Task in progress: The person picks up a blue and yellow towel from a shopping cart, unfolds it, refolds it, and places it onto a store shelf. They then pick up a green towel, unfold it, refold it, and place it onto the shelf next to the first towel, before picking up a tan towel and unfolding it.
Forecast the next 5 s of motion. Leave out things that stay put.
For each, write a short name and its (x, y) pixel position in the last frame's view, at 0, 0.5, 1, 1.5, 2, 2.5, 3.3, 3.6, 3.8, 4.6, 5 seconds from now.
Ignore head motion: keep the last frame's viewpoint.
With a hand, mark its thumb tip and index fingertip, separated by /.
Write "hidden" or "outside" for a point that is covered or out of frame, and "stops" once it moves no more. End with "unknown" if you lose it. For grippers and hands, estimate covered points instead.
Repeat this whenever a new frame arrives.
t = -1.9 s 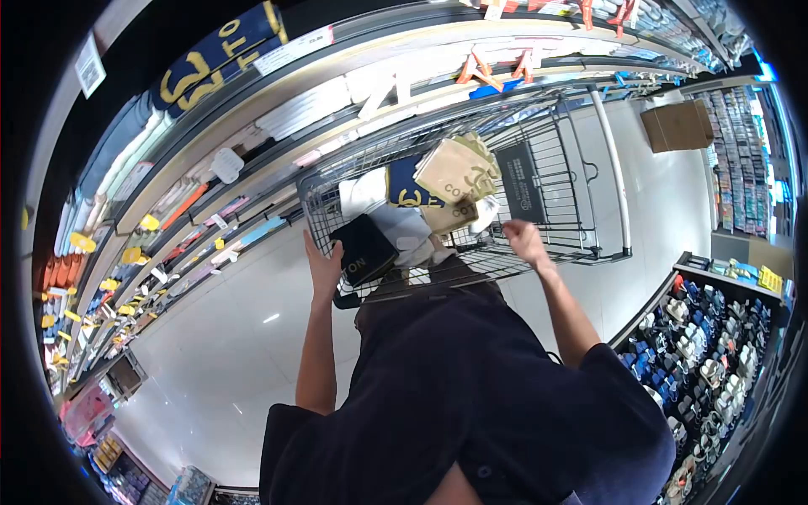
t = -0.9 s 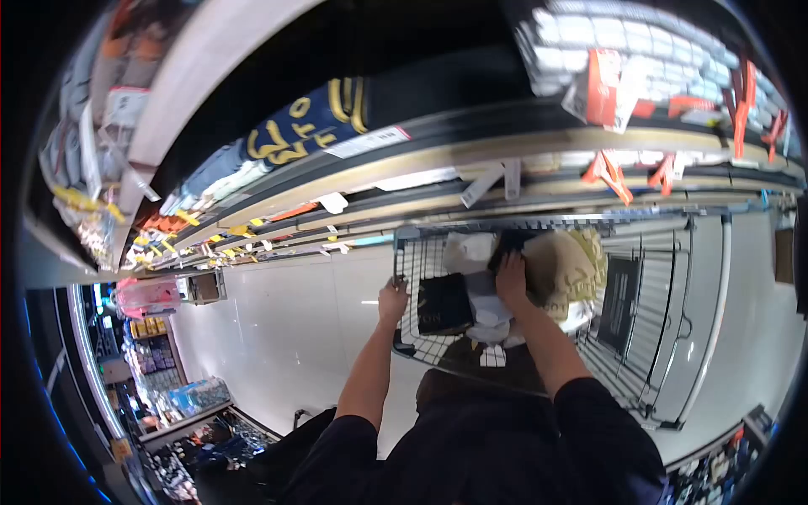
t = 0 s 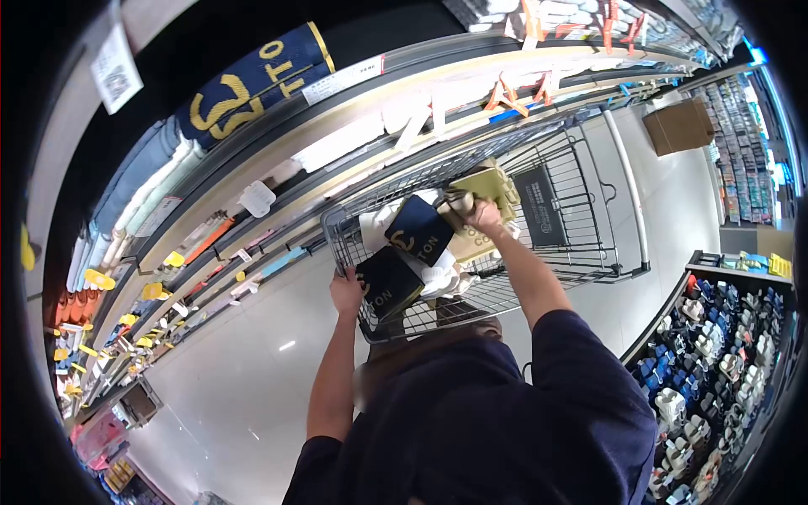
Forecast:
green and tan COTTON towel: (477, 192) (453, 253) (498, 256) (547, 272) (534, 279) (524, 268) (531, 264) (524, 263) (523, 246) (455, 257) (433, 241)
left hand: (352, 267)/(347, 265) (421, 284)/(407, 254) (486, 267)/(490, 258) (518, 257)/(520, 234) (518, 257)/(521, 245) (482, 276)/(473, 269) (444, 270)/(438, 268) (436, 262)/(429, 260) (427, 234)/(422, 229) (409, 312)/(409, 307) (382, 228)/(375, 227)
right hand: (465, 214)/(472, 207) (485, 240)/(479, 221) (527, 245)/(535, 202) (536, 240)/(540, 215) (535, 250)/(534, 237) (554, 229)/(543, 227) (584, 230)/(581, 222) (574, 222)/(573, 216) (572, 202)/(573, 197) (512, 274)/(503, 270) (471, 214)/(471, 210)

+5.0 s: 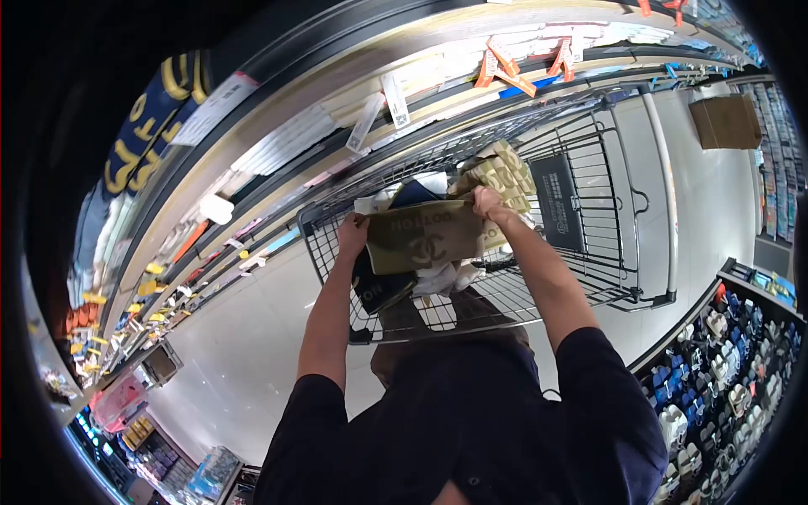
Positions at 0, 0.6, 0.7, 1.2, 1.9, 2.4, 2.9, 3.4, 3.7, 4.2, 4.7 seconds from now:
green and tan COTTON towel: (424, 236) (425, 235) (423, 234) (440, 240) (355, 268) (349, 282) (334, 294) (450, 246) (457, 251) (468, 262) (417, 285)
left hand: (368, 218)/(362, 216) (376, 217)/(370, 217) (372, 216)/(367, 215) (364, 251)/(356, 246) (390, 262)/(378, 238) (336, 270)/(329, 235) (339, 298)/(326, 243) (513, 288)/(512, 230) (533, 277)/(524, 208) (409, 260)/(357, 199) (317, 263)/(296, 223)
right hand: (474, 204)/(476, 199) (467, 207)/(466, 195) (471, 207)/(469, 196) (506, 242)/(506, 230) (375, 359)/(348, 358) (343, 393)/(351, 373) (306, 300)/(292, 247) (531, 205)/(479, 176) (521, 215)/(465, 190) (540, 216)/(474, 199) (475, 274)/(447, 210)

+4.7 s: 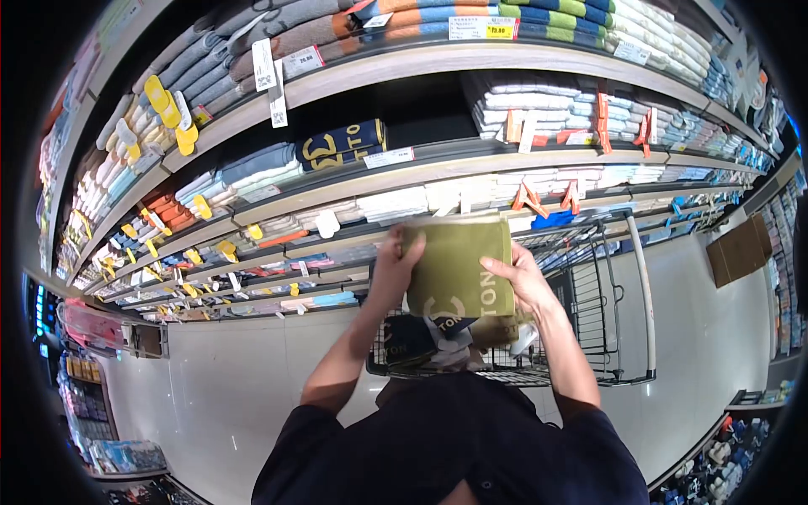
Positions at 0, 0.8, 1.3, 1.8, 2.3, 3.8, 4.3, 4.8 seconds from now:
green and tan COTTON towel: (460, 268) (420, 122) (422, 134) (428, 141) (430, 131) stops
green and tan COTTON towel: (495, 331) (495, 331) (495, 331) (495, 331) (495, 331) (509, 327) (499, 320) (491, 299)
left hand: (420, 235)/(413, 221) (402, 76)/(391, 66) (423, 116)/(417, 113) (424, 121)/(417, 124) (420, 322)/(427, 317) (367, 479)/(321, 416) (302, 447)/(297, 444) (455, 301)/(447, 281)
right hand: (490, 256)/(482, 236) (459, 99)/(468, 107) (435, 120)/(445, 124) (422, 123)/(435, 122) (527, 271)/(527, 272) (516, 334)/(512, 331) (504, 328)/(499, 324) (494, 329)/(493, 312)

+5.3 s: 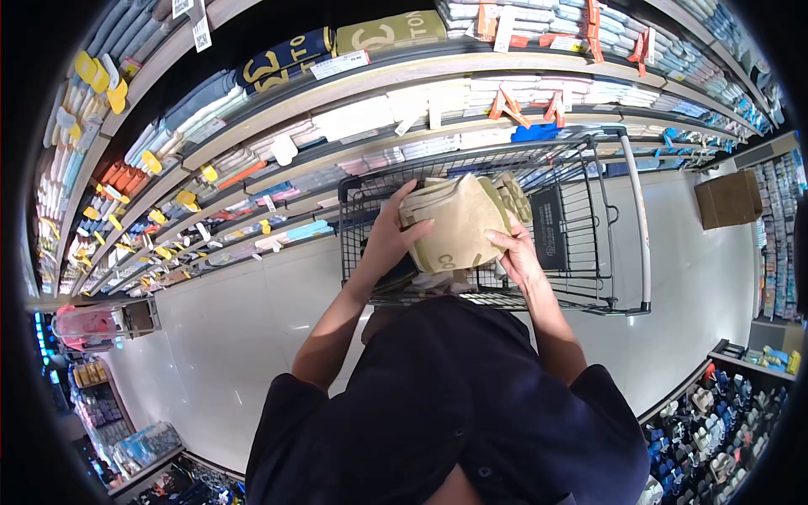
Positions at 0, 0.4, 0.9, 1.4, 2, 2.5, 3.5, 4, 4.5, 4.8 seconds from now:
green and tan COTTON towel: (456, 225) (455, 219) (440, 247) (449, 253) (450, 241) (441, 228) (454, 227) (455, 224) (446, 230) (444, 199)
left hand: (433, 231)/(424, 194) (413, 214)/(403, 205) (451, 224)/(441, 217) (444, 239)/(441, 235) (449, 229)/(441, 228) (440, 213)/(428, 217) (368, 218)/(371, 219) (364, 226)/(363, 221) (371, 222)/(369, 209) (354, 223)/(351, 215)
right hand: (489, 234)/(491, 207) (486, 235)/(494, 207) (475, 234)/(485, 207) (460, 235)/(458, 225) (463, 216)/(459, 213) (450, 195)/(447, 193) (541, 196)/(540, 195) (539, 202)/(538, 196) (525, 195)/(525, 189) (531, 203)/(530, 187)

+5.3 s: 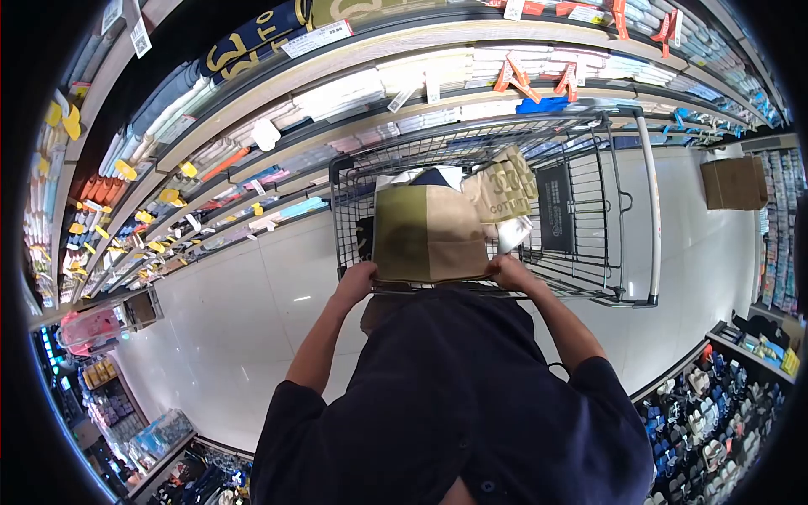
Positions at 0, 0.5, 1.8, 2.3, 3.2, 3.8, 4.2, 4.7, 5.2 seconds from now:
green and tan COTTON towel: (429, 234) (423, 215) (425, 219) (442, 196) (434, 211) (364, 230) (360, 220) (365, 209) (410, 185)
left hand: (373, 278)/(377, 274) (373, 196)/(373, 190) (385, 201)/(384, 199) (380, 202)/(384, 192) (352, 217)/(348, 209) (353, 233)/(352, 212) (360, 235)/(353, 204) (359, 234)/(349, 190) (452, 225)/(456, 177)
right hand: (493, 277)/(487, 271) (472, 195)/(477, 193) (461, 199)/(462, 196) (505, 198)/(501, 192) (512, 204)/(516, 196) (351, 288)/(328, 279) (348, 286)/(339, 273) (352, 200)/(357, 169) (496, 169)/(443, 154)

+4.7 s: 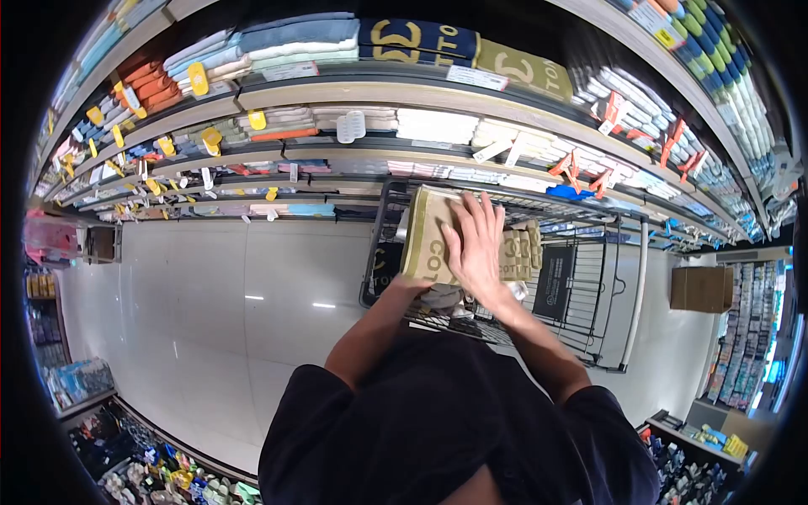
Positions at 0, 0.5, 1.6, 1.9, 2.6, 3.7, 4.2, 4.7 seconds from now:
green and tan COTTON towel: (442, 236) (490, 231) (553, 109) (530, 65) stops
left hand: (441, 257)/(439, 215) (530, 272)/(540, 237) (521, 72)/(483, 11) (491, 16)/(479, 11) (517, 25)/(522, 8) (409, 257)/(414, 252) (394, 289)/(395, 280) (435, 311)/(427, 300)
right hand: (449, 225)/(461, 201) (556, 239)/(519, 214) (605, 113)/(579, 107) (587, 78)/(585, 73) (573, 79)/(580, 69) (583, 312)/(582, 309) (539, 333)/(538, 337) (539, 336)/(536, 339)

